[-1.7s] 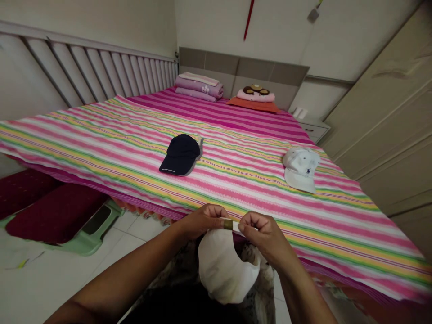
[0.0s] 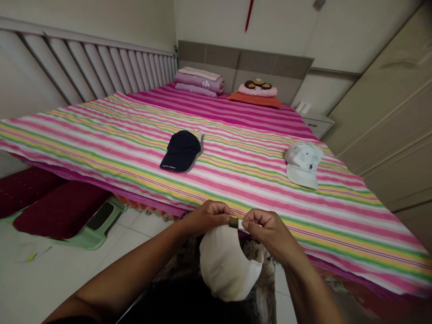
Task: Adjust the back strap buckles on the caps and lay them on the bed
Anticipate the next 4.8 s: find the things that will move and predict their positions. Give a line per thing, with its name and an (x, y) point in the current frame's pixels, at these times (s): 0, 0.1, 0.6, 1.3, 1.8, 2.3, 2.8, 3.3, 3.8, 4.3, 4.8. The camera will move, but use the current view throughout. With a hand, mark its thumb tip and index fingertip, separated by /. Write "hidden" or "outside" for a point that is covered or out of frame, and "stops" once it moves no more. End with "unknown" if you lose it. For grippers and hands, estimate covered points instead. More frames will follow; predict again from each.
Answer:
left hand: (234, 217)/(232, 221) (235, 218)/(233, 222) (236, 219)/(233, 221) (240, 221)/(235, 223) (240, 219)/(237, 217) (240, 230)/(240, 221) (237, 226)/(236, 217) (236, 224)/(235, 216) (237, 223)/(236, 216) (235, 215)/(237, 212) (234, 216)/(232, 217)
right hand: (242, 221)/(247, 229) (243, 221)/(248, 229) (244, 222)/(247, 230) (244, 223)/(248, 230) (246, 221)/(249, 228) (246, 223)/(250, 229) (244, 221)/(249, 228) (243, 220)/(246, 229) (241, 219)/(245, 229) (236, 225)/(237, 229) (234, 225)/(237, 215)

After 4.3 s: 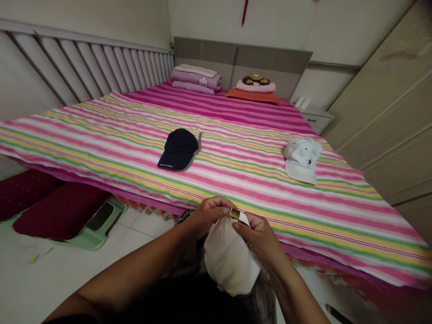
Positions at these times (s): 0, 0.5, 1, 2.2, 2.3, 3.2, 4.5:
white CK baseball cap: (230, 257) (229, 254) (233, 254) (236, 253) (236, 253) (237, 256) (240, 256)
left hand: (232, 212)/(234, 210) (231, 214)/(229, 215) (225, 207)/(222, 208) (230, 210)/(224, 211) (230, 210)/(224, 211) (231, 212)/(227, 212) (232, 216)/(225, 218)
right hand: (233, 223)/(235, 227) (231, 222)/(234, 212) (234, 215)/(238, 217) (241, 200)/(247, 215) (238, 200)/(244, 214) (229, 210)/(234, 209) (233, 223)/(235, 221)

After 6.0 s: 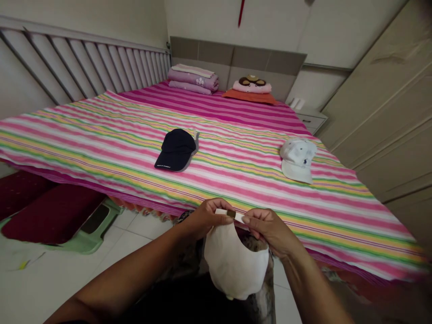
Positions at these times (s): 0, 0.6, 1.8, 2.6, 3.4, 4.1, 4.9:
white CK baseball cap: (235, 257) (233, 258) (229, 256) (227, 251) (233, 261) (238, 266) (237, 256)
left hand: (233, 220)/(231, 211) (233, 222)/(232, 211) (231, 219)/(231, 209) (231, 218)/(234, 207) (230, 214)/(228, 219) (233, 219)/(233, 222) (236, 223)/(236, 212)
right hand: (242, 216)/(247, 227) (237, 213)/(240, 221) (233, 214)/(241, 224) (232, 208)/(238, 218) (241, 209)/(241, 222) (244, 223)/(251, 233) (243, 216)/(247, 224)

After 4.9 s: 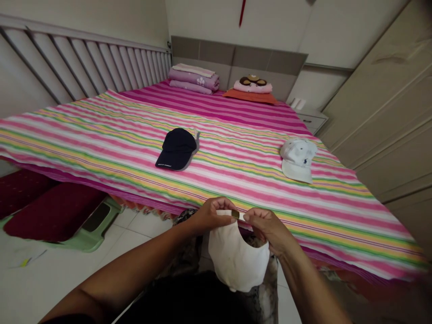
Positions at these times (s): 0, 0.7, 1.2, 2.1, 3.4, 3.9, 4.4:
white CK baseball cap: (237, 254) (234, 253) (236, 248) (237, 251) hidden (225, 204) (228, 208)
left hand: (237, 222)/(236, 211) (236, 219)/(235, 209) (235, 216)/(238, 206) (230, 207)/(226, 210) unknown
right hand: (243, 214)/(247, 223) (240, 211)/(243, 219) (237, 209)/(244, 216) (251, 208)/(251, 226) unknown

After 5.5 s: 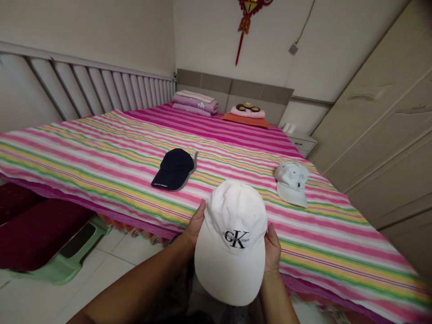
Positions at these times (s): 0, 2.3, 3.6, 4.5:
white CK baseball cap: (232, 238) (256, 161) (229, 161) (228, 162)
left hand: (206, 200)/(232, 205) (240, 168)/(240, 168) (214, 164)/(214, 166) (210, 192)/(214, 185)

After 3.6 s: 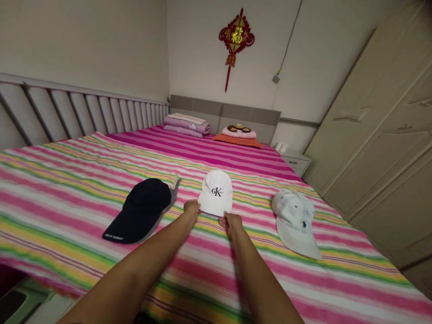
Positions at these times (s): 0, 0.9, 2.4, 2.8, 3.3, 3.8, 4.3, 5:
navy baseball cap: (140, 210) (140, 210) (139, 209) (134, 195) (103, 182) (193, 289) outside outside
left hand: (199, 196)/(199, 197) (187, 243)/(193, 232) (113, 230)/(108, 236) (113, 219)/(111, 210) (90, 211)/(82, 202) outside/(153, 323) outside/(154, 302) outside
right hand: (224, 208)/(224, 209) (213, 246)/(210, 243) (210, 301)/(208, 281) (205, 295)/(204, 280) (190, 309)/(190, 313) (236, 274)/(213, 261) outside outside

